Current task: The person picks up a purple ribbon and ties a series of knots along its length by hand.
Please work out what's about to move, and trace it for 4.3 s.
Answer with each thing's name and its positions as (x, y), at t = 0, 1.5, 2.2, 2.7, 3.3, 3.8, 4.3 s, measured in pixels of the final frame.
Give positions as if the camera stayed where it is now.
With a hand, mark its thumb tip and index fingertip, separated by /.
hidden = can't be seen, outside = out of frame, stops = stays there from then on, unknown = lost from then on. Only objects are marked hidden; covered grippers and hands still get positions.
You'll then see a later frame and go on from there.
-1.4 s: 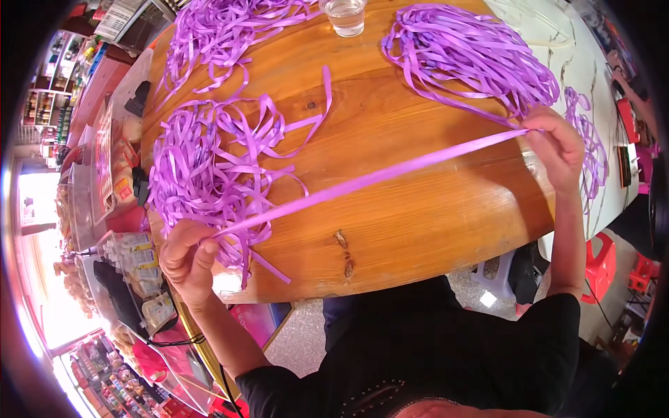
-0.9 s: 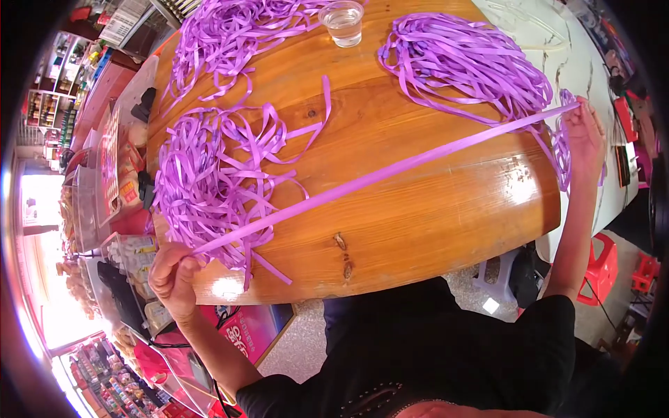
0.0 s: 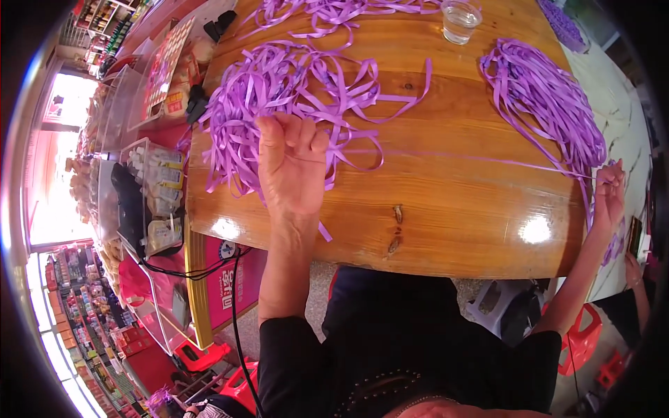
purple ribbon with clasp: (460, 157) (436, 181) (437, 190) (441, 191) stops
left hand: (257, 124)/(276, 126) (417, 174)/(420, 175) (428, 172)/(431, 158) (421, 175)/(424, 161) (417, 174)/(416, 160) (423, 177)/(421, 164) (425, 177)/(424, 164)
right hand: (622, 175)/(619, 156) (449, 182)/(445, 165) (447, 173)/(434, 142) (453, 164)/(443, 138) (452, 172)/(443, 154) (452, 171)/(444, 153) (445, 171)/(439, 159)

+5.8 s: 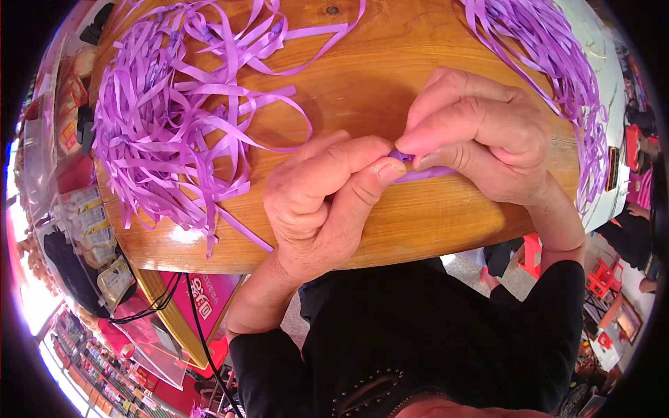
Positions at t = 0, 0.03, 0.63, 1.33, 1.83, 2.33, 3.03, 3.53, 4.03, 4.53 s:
purple ribbon with clasp: (416, 175) (416, 175) (406, 158) (402, 164) (416, 182) (395, 172) (403, 152) (404, 158) (402, 152) (420, 175)
left hand: (393, 163)/(389, 147) (394, 164)/(390, 148) (383, 167)/(377, 151) (390, 171)/(381, 150) (403, 194)/(395, 167) (406, 209)/(405, 199) (389, 164)/(380, 152) (405, 166)/(396, 142) (397, 159)/(385, 134) (404, 163)/(393, 139)
right hand: (419, 164)/(410, 142) (419, 165)/(410, 142) (410, 182)/(395, 126) (420, 171)/(407, 121) (437, 192)/(431, 158) (427, 227)/(432, 200) (419, 189)/(408, 120) (420, 167)/(414, 128) (415, 167)/(417, 124) (427, 172)/(419, 130)

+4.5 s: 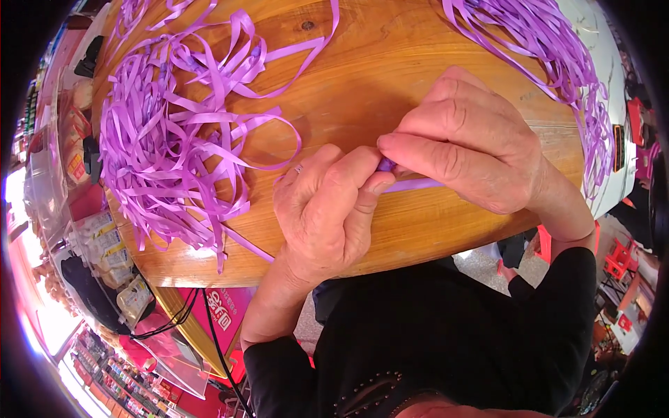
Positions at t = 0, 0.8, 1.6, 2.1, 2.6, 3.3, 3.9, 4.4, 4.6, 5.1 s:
purple ribbon with clasp: (406, 185) (394, 180) (399, 196) (410, 193) (410, 194) (390, 190) (396, 192) (406, 189) (399, 172) (408, 207)
left hand: (390, 174)/(375, 152) (388, 186)/(383, 175) (361, 173)/(379, 174) (376, 180)/(371, 158) (392, 180)/(376, 156) (399, 197)/(385, 174) (408, 202)/(404, 198) (403, 194)/(405, 197) (388, 188)/(395, 175) (376, 173)/(376, 155)
right hand: (415, 180)/(398, 142) (415, 194)/(406, 158) (403, 197)/(374, 130) (408, 184)/(386, 132) (418, 173)/(399, 144) (408, 195)/(403, 172) (411, 203)/(411, 183) (411, 208)/(402, 170) (413, 207)/(382, 133) (412, 182)/(388, 125)

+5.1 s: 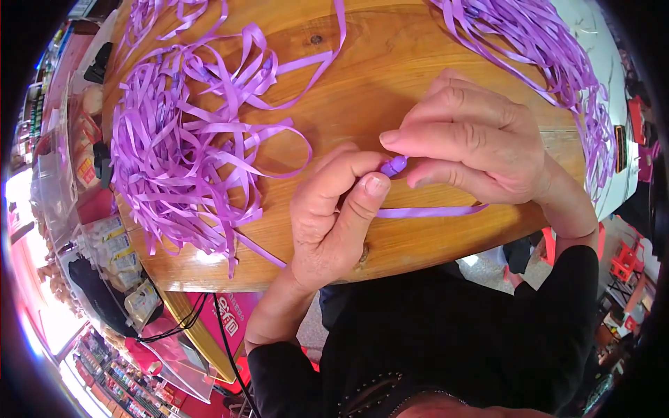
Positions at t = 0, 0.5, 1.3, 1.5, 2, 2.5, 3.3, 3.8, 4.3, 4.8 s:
purple ribbon with clasp: (413, 212) (414, 214) (414, 215) (415, 215) (392, 165) (394, 189) (396, 164) (398, 179) (399, 173) (413, 204)
left hand: (383, 181)/(383, 164) (381, 175)/(384, 156) (391, 172)/(389, 151) (375, 169)/(370, 146) (386, 181)/(383, 151) (381, 179)/(383, 156) (390, 181)/(392, 161) (393, 187)/(386, 170) (393, 185)/(380, 167) (390, 212)/(388, 195)
right hand: (417, 188)/(394, 136) (415, 178)/(409, 150) (416, 162)/(417, 139) (447, 120)/(445, 93) (424, 175)/(407, 142) (425, 169)/(411, 141) (419, 177)/(401, 139) (423, 176)/(410, 153) (422, 183)/(410, 150) (421, 217)/(421, 194)

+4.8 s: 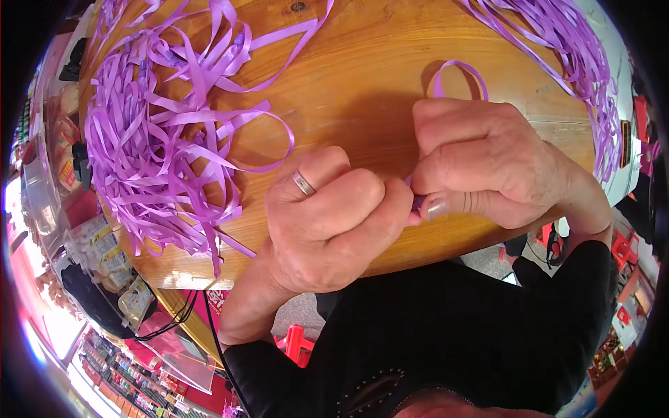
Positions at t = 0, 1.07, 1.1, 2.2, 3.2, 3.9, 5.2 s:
purple ribbon with clasp: (416, 199) (392, 139) (392, 138) (515, 48) (545, 60) hidden hidden
purple ribbon: (307, 37) (307, 37) (307, 37) (307, 37) (307, 37) (295, 52) (506, 85)
left hand: (389, 208)/(388, 191) (377, 178)/(359, 147) (375, 176)/(359, 145) (191, 71)/(212, 40) (473, 25)/(468, 10) (495, 197)/(509, 176) (466, 63)/(477, 28)
right hand: (427, 218)/(429, 191) (453, 116)/(442, 108) (462, 110)/(449, 99) (624, 75)/(611, 82) (601, 53)/(603, 42) (349, 73)/(333, 52) (579, 125)/(582, 110)

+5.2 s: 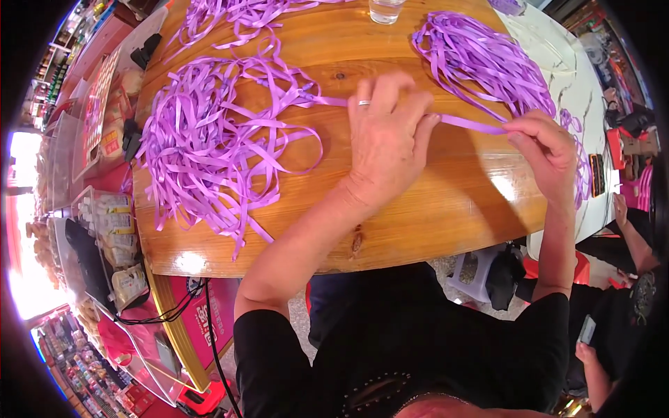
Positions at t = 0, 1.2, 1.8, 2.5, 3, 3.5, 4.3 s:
purple ribbon: (444, 119) (420, 123) (450, 128) (419, 128) (435, 121) (436, 134) (441, 126)
left hand: (423, 112)/(426, 91) (428, 128)/(427, 123) (435, 132)/(435, 123) (436, 133)/(433, 122) (434, 130)/(439, 123) (435, 132)/(434, 129) (436, 136)/(437, 128)
right hand: (506, 139)/(503, 127) (454, 132)/(456, 115) (469, 154)/(455, 143) (443, 132)/(438, 111) (442, 143)/(437, 113) (449, 144)/(447, 121) (452, 131)/(452, 129)

